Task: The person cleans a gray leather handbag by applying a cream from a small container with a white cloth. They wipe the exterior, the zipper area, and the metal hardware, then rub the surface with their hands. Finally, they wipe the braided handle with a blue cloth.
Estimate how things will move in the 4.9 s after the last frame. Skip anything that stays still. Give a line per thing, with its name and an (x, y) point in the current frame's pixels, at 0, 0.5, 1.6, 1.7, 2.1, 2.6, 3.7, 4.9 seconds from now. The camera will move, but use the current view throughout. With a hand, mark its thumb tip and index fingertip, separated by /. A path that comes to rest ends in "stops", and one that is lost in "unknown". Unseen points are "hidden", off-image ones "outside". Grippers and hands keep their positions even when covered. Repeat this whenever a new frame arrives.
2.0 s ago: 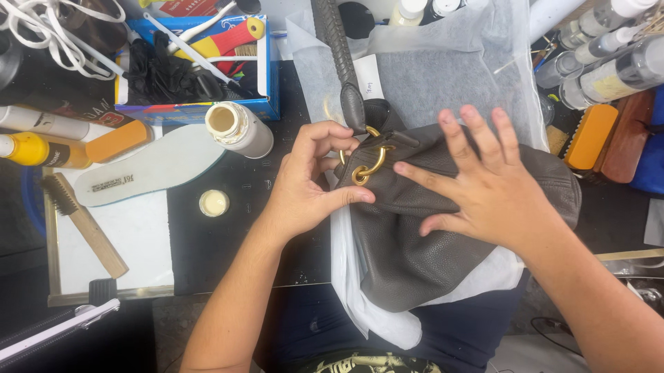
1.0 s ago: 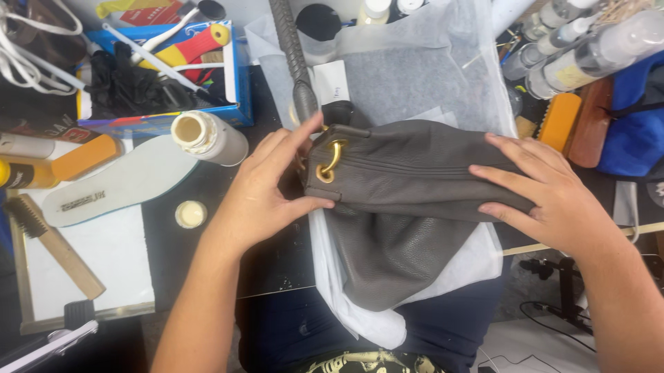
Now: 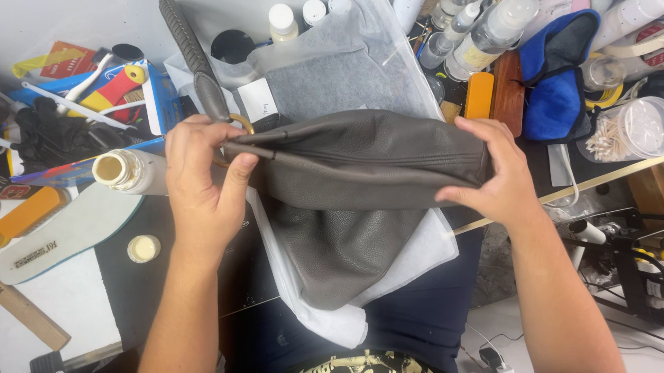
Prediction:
gray leather handbag: (353, 192) (345, 196) (348, 190) (352, 185) (348, 189) (348, 180) (322, 187) (327, 204)
left hand: (260, 156)/(234, 137) (261, 212)/(226, 168) (253, 127)/(218, 120) (256, 114)/(222, 106) (360, 79)/(315, 57) (261, 150)/(239, 156) (234, 226)/(175, 203) (233, 280)/(206, 248)
right hand: (437, 202)/(459, 123) (440, 163)/(447, 128) (451, 167)/(465, 120) (460, 179)/(475, 115) (407, 168)/(443, 59) (348, 103)/(350, 69) (334, 47)/(324, 29) (422, 163)/(424, 143)

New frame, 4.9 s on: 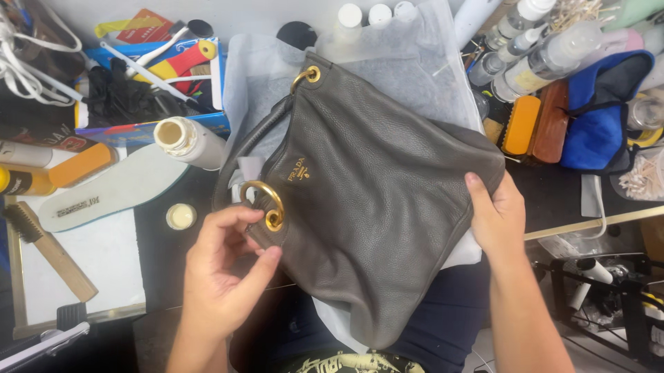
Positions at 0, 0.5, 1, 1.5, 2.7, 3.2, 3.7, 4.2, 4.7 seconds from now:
gray leather handbag: (373, 197) (390, 181) (397, 172) (396, 163) (378, 154) (385, 143) (394, 153) stops
left hand: (275, 253)/(257, 217) (303, 278)/(306, 246) (309, 279)/(308, 251) (308, 214)/(293, 201) (307, 218)/(285, 166) (305, 225)/(317, 171) (305, 208)/(303, 141) (306, 199)/(305, 138) (304, 207)/(299, 147)
right hand: (470, 174)/(473, 156) (475, 101)/(476, 82) (437, 310)/(451, 259) (466, 266)/(464, 253) (327, 179)/(315, 168) (347, 200)/(360, 173) (482, 217)/(485, 207) (479, 240)/(482, 237) (473, 257)/(475, 248)

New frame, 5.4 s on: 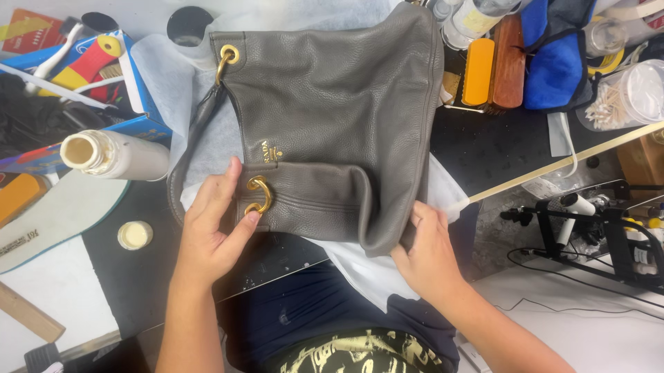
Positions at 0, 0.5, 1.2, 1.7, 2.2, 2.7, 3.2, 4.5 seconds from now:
gray leather handbag: (334, 130) (335, 130) (364, 139) (365, 131) (362, 129) (356, 123) (353, 122) (344, 120)
left hand: (255, 215)/(235, 158) (253, 214)/(239, 159) (248, 207)/(222, 151) (258, 209)/(242, 157) (259, 201)/(238, 149) (260, 197)/(243, 150) (265, 190)/(282, 160) (347, 212)/(319, 145)
right hand: (389, 242)/(410, 206) (392, 250)/(401, 216) (487, 214)/(487, 217) (466, 220)/(485, 182) (494, 201)/(481, 183) (478, 157)/(490, 159) (443, 184)/(456, 157) (380, 209)/(408, 143)

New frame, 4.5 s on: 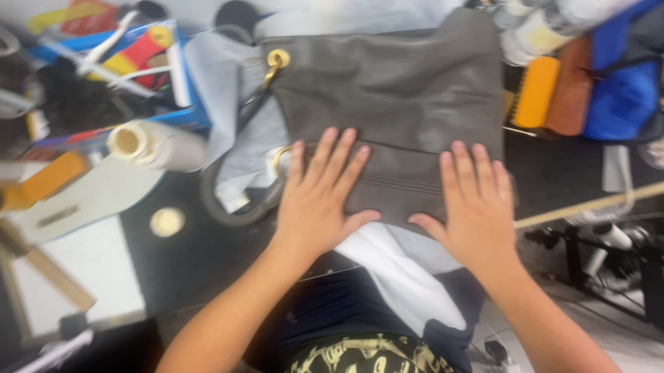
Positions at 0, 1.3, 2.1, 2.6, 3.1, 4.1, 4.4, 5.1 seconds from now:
gray leather handbag: (392, 124) (381, 117) stops
small white applicator pad: (237, 201) (217, 199) (166, 218) (123, 226) (129, 233) (339, 160) (351, 154) (194, 225)
left hand: (380, 216)/(362, 146) (309, 178)/(297, 140) (314, 173)/(302, 137) (325, 172)/(314, 132) (326, 172)/(313, 132) (294, 190)/(303, 144) (296, 188)/(307, 144) (305, 180)/(300, 141)
right hand: (412, 217)/(450, 155) (240, 188)/(215, 194) (200, 223)/(185, 199) (158, 222)/(146, 215) (163, 222)/(148, 217) (351, 170)/(344, 159) (366, 167)/(357, 156) (230, 224)/(209, 213)

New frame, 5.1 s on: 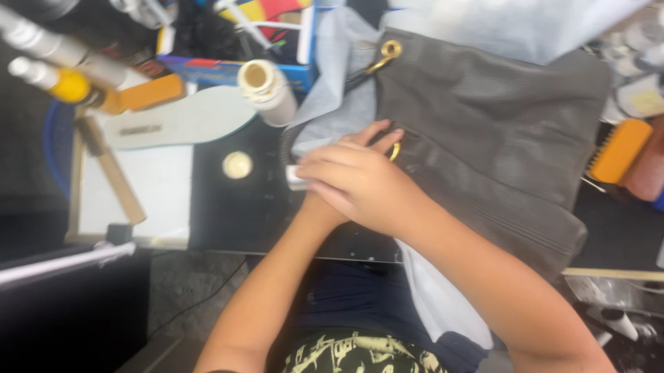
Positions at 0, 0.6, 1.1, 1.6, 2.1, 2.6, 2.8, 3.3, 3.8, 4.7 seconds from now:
small white applicator pad: (297, 177) (232, 163) (424, 167) (487, 203) (534, 229) (529, 248) (494, 211) (216, 158) (215, 161) (455, 205)
right hand: (316, 189)/(304, 171) (245, 167)/(228, 164) (441, 178)/(440, 159) (488, 214)/(491, 201) (537, 245)/(536, 229) (528, 262)/(529, 246) (494, 224)/(497, 208) (230, 161)/(218, 155) (229, 163)/(215, 156) (462, 217)/(458, 199)

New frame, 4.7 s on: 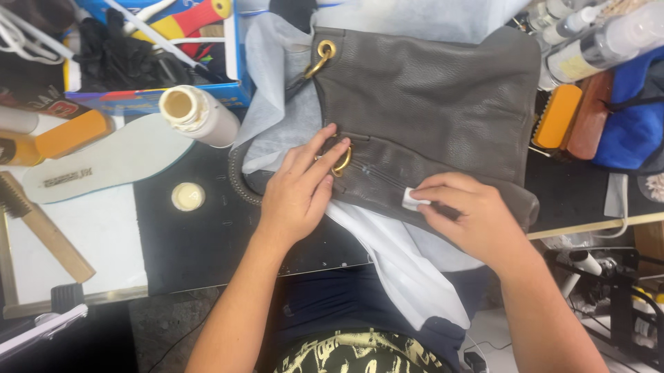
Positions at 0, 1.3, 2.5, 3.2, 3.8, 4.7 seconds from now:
small white applicator pad: (414, 199) (162, 195) (486, 239) (505, 206) (518, 216) (157, 171)
left hand: (328, 181)/(347, 143) (329, 173)/(346, 136) (323, 179)/(342, 143) (325, 177)/(346, 142) (325, 178)/(345, 142) (318, 176)/(321, 143)
right hand: (423, 209)/(415, 193) (189, 195)/(172, 191) (487, 254)/(479, 238) (508, 222)/(504, 208) (518, 234)/(513, 213) (180, 174)/(168, 150)

